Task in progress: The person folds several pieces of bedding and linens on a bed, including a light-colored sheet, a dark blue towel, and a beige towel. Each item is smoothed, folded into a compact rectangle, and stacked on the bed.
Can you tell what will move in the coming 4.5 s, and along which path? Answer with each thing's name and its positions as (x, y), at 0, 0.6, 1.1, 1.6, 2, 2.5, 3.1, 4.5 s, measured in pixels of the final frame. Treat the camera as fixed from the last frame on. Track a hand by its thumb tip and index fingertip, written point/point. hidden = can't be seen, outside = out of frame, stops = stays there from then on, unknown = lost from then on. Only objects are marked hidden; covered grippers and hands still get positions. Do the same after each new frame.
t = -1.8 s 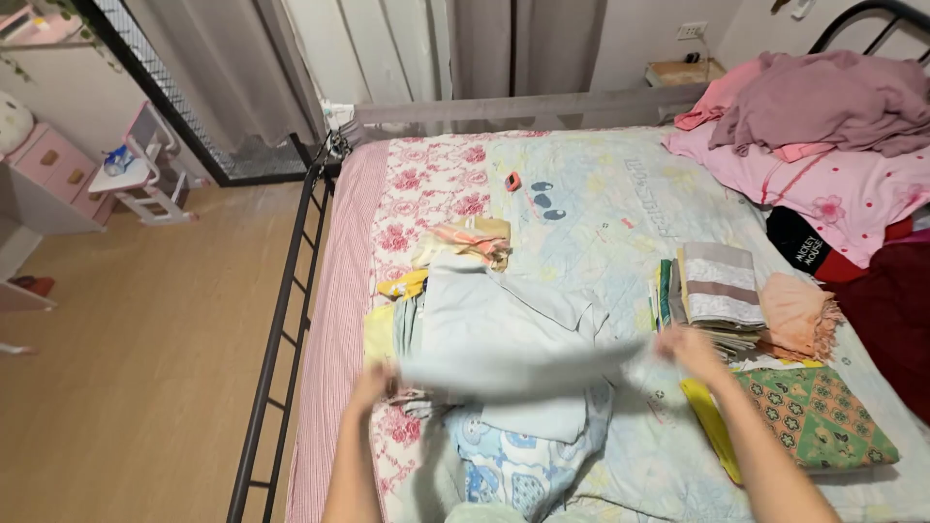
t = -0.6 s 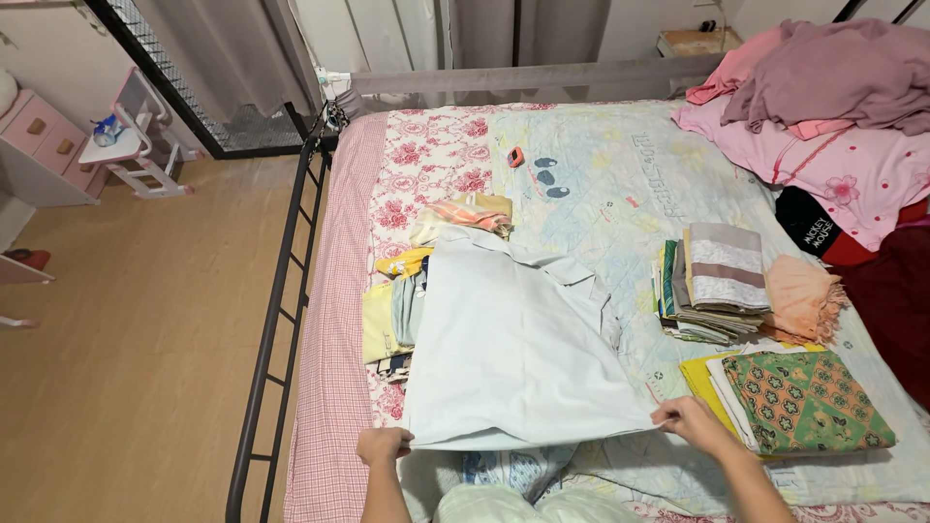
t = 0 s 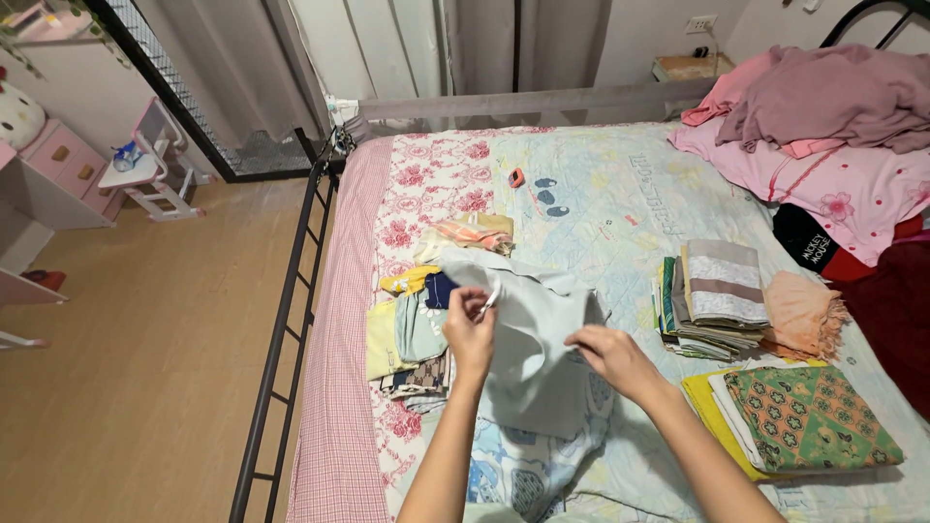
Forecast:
pale blue pillowcase: (526, 323) (500, 347) (516, 349) (534, 319) (552, 269) (587, 321) (611, 289) (554, 311)
left hand: (483, 308)/(475, 297) (384, 317)/(360, 307) (435, 319)/(427, 290) (452, 296)/(464, 228) (526, 300)/(571, 264) (484, 325)/(479, 323) (511, 304)/(485, 300) (577, 254)/(565, 233)
right hand: (583, 353)/(573, 342) (601, 478)/(564, 461) (575, 475)/(547, 470) (609, 383)/(599, 380) (598, 272)/(586, 267) (648, 272)/(634, 265) (695, 227)/(690, 213) (588, 323)/(594, 273)

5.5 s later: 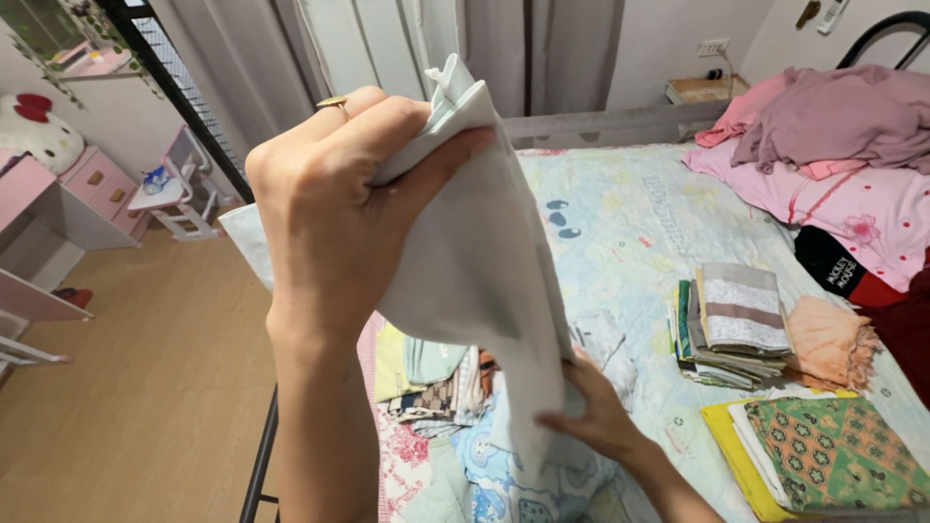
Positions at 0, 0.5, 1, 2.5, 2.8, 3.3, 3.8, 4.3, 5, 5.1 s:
pale blue pillowcase: (472, 261) (569, 331) (565, 359) (525, 274) (526, 446) (570, 300) (556, 318) (555, 281) (540, 405) (550, 403)
left hand: (477, 139)/(425, 137) (445, 308)/(442, 257) (475, 326)/(513, 319) (497, 347)/(493, 342) (487, 458)/(472, 467) (480, 263)/(460, 264) (493, 264)/(490, 242) (478, 269)/(478, 259) (505, 459)/(509, 456) (521, 446)/(522, 438)
right hand: (548, 409)/(549, 362) (663, 323)/(660, 304) (675, 327)/(656, 327) (615, 357)/(613, 348) (587, 484)/(579, 479) (633, 283)/(635, 263) (638, 282)/(639, 253) (632, 288)/(637, 277) (552, 497)/(544, 440) (541, 462)/(526, 425)

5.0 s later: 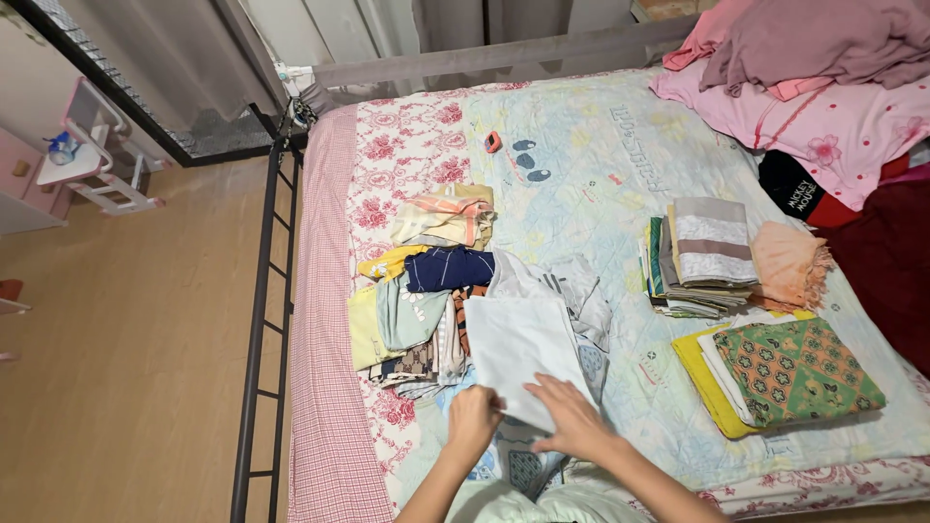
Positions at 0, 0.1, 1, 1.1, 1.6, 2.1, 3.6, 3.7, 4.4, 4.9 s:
pale blue pillowcase: (526, 356) (537, 354) (630, 354) (640, 367) (631, 327) (614, 330) (524, 323) (518, 322) (345, 354) (513, 407)
left hand: (496, 410)/(499, 407) (511, 398)/(512, 390) (568, 358)/(552, 338) (571, 362)/(554, 341) (540, 352)/(533, 337) (498, 324)/(485, 327) (423, 308)/(419, 299) (411, 307)/(408, 298) (421, 321)/(432, 287) (426, 385)/(416, 356)
right hand: (544, 440)/(532, 388) (531, 410)/(514, 377) (659, 311)/(621, 272) (679, 313)/(627, 281) (698, 298)/(683, 279) (728, 293)/(730, 271) (650, 330)/(633, 310) (636, 326)/(636, 310) (423, 367)/(428, 305) (496, 335)/(493, 325)

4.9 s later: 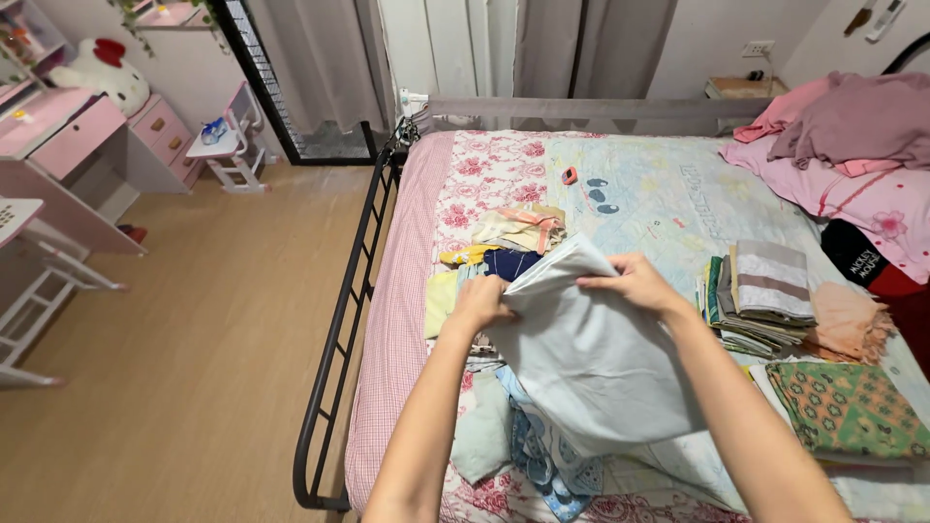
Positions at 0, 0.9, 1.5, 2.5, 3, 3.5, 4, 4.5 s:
pale blue pillowcase: (589, 349) (501, 287) (350, 279) (343, 272) (269, 240) (246, 205) (320, 172) (325, 170)
left hand: (515, 319)/(509, 297) (419, 258)/(423, 237) (305, 215)/(332, 221) (288, 218)/(288, 205) (225, 202)/(238, 180) (215, 172)/(222, 155) (293, 140)/(298, 133) (333, 165)/(352, 158)
right hand: (584, 285)/(581, 279) (567, 276)/(561, 270) (421, 271)/(427, 262) (412, 251)/(425, 248) (325, 251)/(347, 240) (287, 220)/(309, 209) (355, 190)/(370, 185) (321, 150)/(332, 149)

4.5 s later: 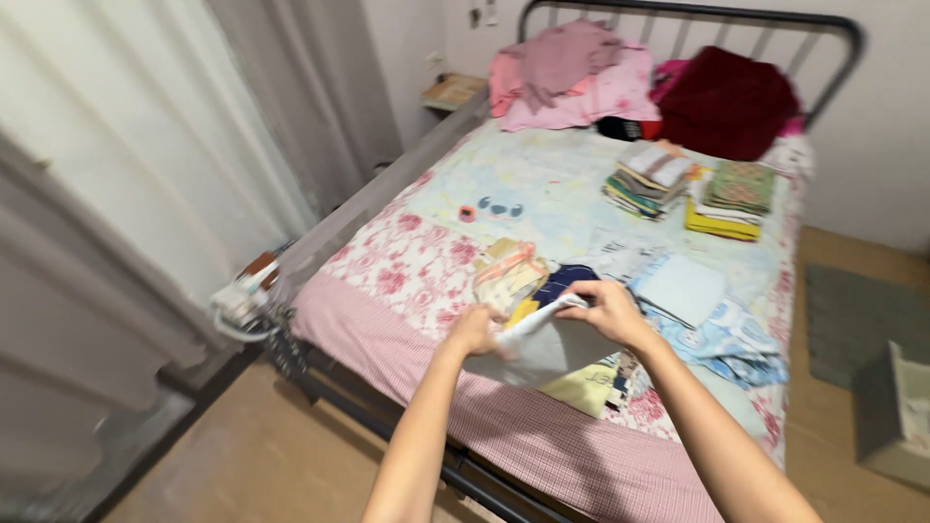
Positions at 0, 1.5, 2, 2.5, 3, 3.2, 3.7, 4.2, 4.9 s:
pale blue pillowcase: (541, 341) outside outside (921, 310) (858, 256) (855, 253) (815, 201) (816, 204) (795, 196)
left hand: (504, 342)/(502, 317) (913, 471)/(895, 448) outside (892, 278)/(877, 283) (866, 230)/(833, 226) (832, 220)/(816, 218) (762, 184)/(749, 187) (728, 228)/(718, 241) (790, 200)/(767, 200)
right hand: (563, 314)/(563, 304) (922, 469)/(907, 439) outside outside/(924, 280) (833, 218)/(828, 211) (812, 234)/(794, 217) (812, 183)/(781, 187) (793, 169)/(782, 170) (744, 169)/(733, 168)

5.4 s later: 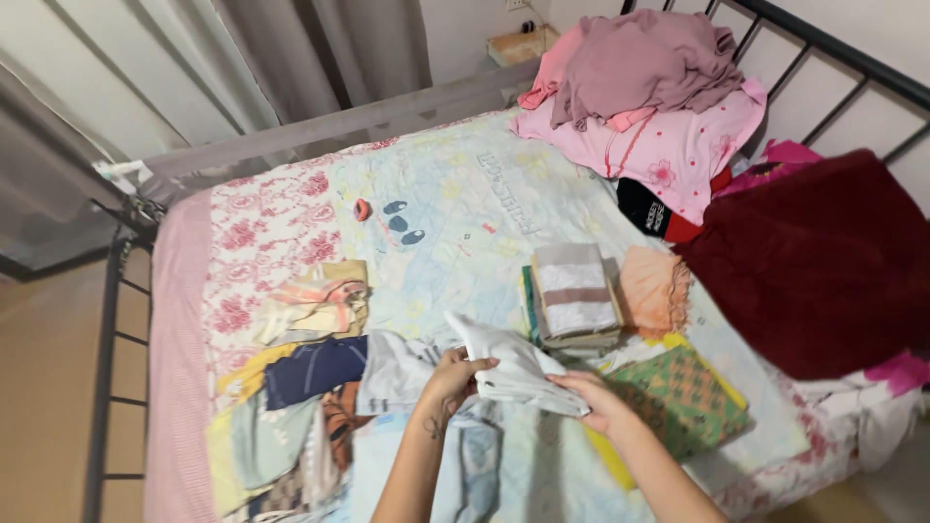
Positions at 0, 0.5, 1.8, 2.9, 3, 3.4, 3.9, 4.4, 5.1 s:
pale blue pillowcase: (516, 370) (587, 233) (575, 288) (588, 289) stops
navy cloth with white lines: (315, 370) (315, 370) (315, 370) (315, 370) (315, 370) (315, 370) (315, 370) (315, 360) (295, 440)
small folded light blue cloth: (400, 465) (400, 465) (400, 465) (400, 465) (414, 468) (418, 477) (430, 454) stops
left hand: (493, 360)/(492, 352) (555, 274)/(534, 239) (547, 350)/(550, 340) (445, 430)/(424, 407) (425, 445)/(414, 418) (337, 490)/(340, 457) outside outside (213, 437)/(220, 414)
right hand: (553, 375)/(545, 375) (626, 265)/(623, 254) (568, 325)/(550, 272) (452, 391)/(444, 378) (436, 411)/(428, 399) (361, 475)/(345, 449) (296, 415)/(280, 398) (298, 385)/(296, 383) (307, 490)/(299, 435)

